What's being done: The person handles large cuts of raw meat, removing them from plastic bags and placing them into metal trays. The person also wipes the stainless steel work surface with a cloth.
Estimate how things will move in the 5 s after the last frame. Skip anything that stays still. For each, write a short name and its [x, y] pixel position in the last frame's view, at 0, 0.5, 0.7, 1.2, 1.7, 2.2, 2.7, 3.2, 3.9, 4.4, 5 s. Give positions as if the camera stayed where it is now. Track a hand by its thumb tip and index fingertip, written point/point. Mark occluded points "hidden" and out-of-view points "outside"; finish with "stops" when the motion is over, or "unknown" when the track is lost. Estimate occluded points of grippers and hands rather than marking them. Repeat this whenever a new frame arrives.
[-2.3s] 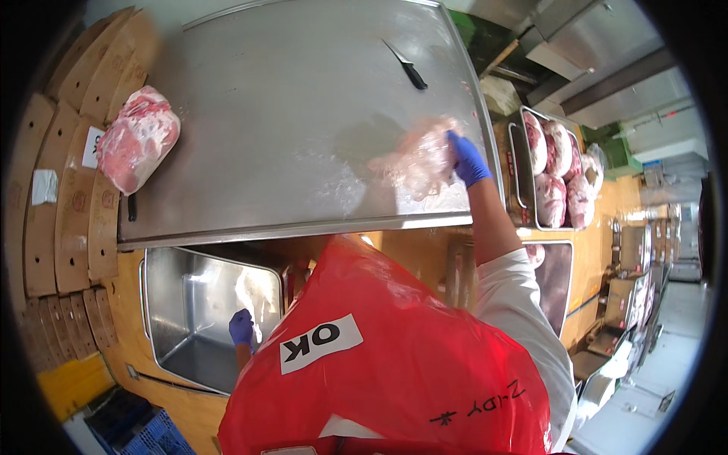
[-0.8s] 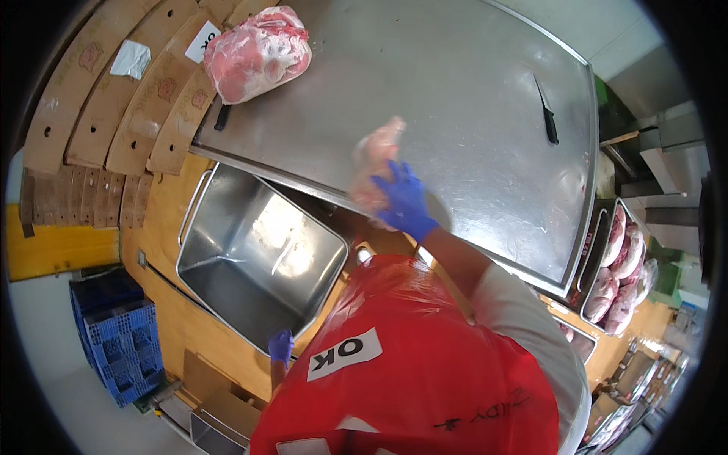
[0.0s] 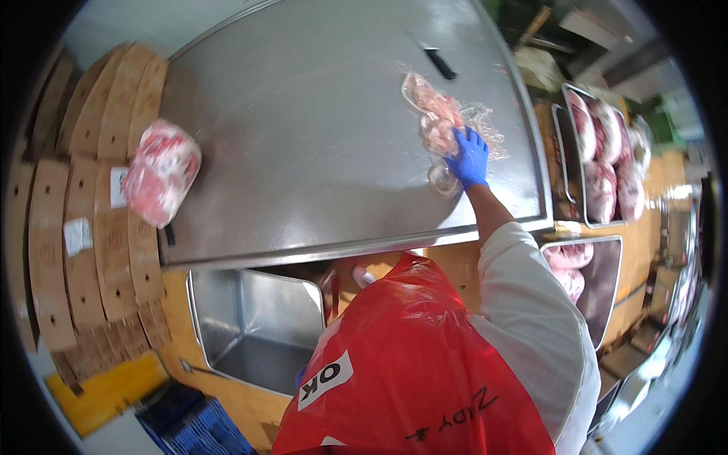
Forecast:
crumpled pinkish plastic bag: [439, 127] [536, 149] [541, 167] [478, 123] [509, 67] [495, 121] [393, 181] [361, 176] [321, 213] [481, 190] [529, 126]
black-handled knife: [432, 55] [432, 55] [432, 55] [432, 55] [421, 26] stops
left hand: [309, 362]/[311, 364] [289, 321]/[289, 324] [296, 316]/[294, 318] [296, 332]/[294, 334] [305, 362]/[304, 361] [301, 325]/[301, 323] [317, 356]/[318, 356] [342, 382]/[344, 381] [314, 368]/[315, 367] [305, 338]/[305, 339] [309, 336]/[308, 337]
right hand: [449, 152]/[455, 129] [541, 168]/[554, 152] [544, 171]/[550, 141] [465, 152]/[467, 125] [516, 74]/[523, 68] [510, 143]/[513, 126] [394, 186]/[411, 150] [349, 184]/[358, 155] [332, 234]/[315, 215] [479, 216]/[486, 186] [528, 143]/[541, 128]

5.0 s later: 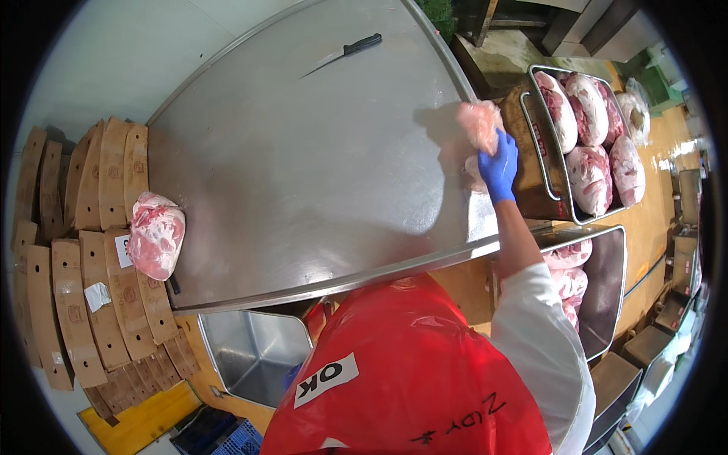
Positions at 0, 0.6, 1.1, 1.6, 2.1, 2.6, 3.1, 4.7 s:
crumpled pinkish plastic bag: [480, 132] [387, 119] [467, 135] [508, 255] [441, 177] [243, 151] [217, 247] [201, 244]
left hand: [301, 362]/[302, 362] [298, 370]/[300, 369] [297, 357]/[298, 359] [314, 364]/[316, 366] [302, 378]/[308, 379] [380, 438]/[385, 438] [385, 411]/[390, 410] [345, 408]/[350, 407]
right hand: [483, 151]/[495, 131] [392, 140]/[386, 113] [467, 137]/[473, 133] [503, 245]/[502, 231] [431, 180]/[446, 166] [248, 163]/[240, 144] [226, 258]/[211, 249] [201, 261]/[196, 253]

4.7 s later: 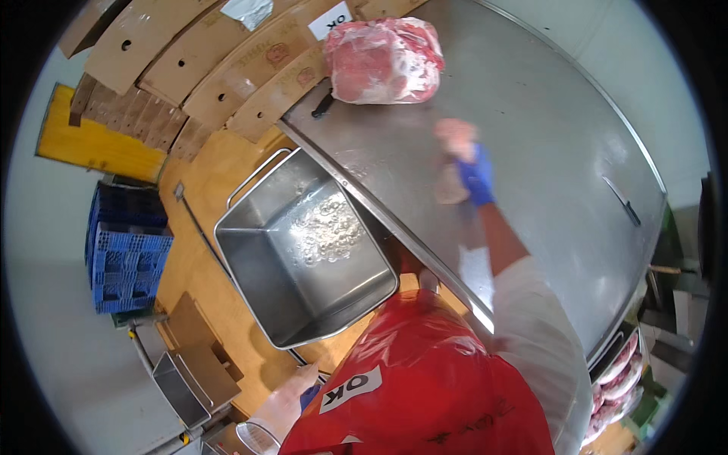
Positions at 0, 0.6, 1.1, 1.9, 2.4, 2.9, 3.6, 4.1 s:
crumpled pinkish plastic bag: [456, 150] [446, 117] [288, 197] [554, 298] [581, 298] [634, 267] [650, 271] [604, 332]
left hand: [314, 364]/[317, 366] [321, 401]/[324, 403] [324, 405]/[326, 407] [310, 317]/[311, 319] [327, 321]/[326, 322] [351, 328]/[348, 329] [323, 331]/[324, 336] [363, 281]/[358, 281]
right hand: [436, 158]/[434, 143] [433, 132]/[442, 113] [301, 203]/[295, 189] [545, 309]/[566, 298] [566, 307]/[585, 295] [628, 274]/[639, 265] [646, 272]/[652, 271] [595, 342]/[610, 338]

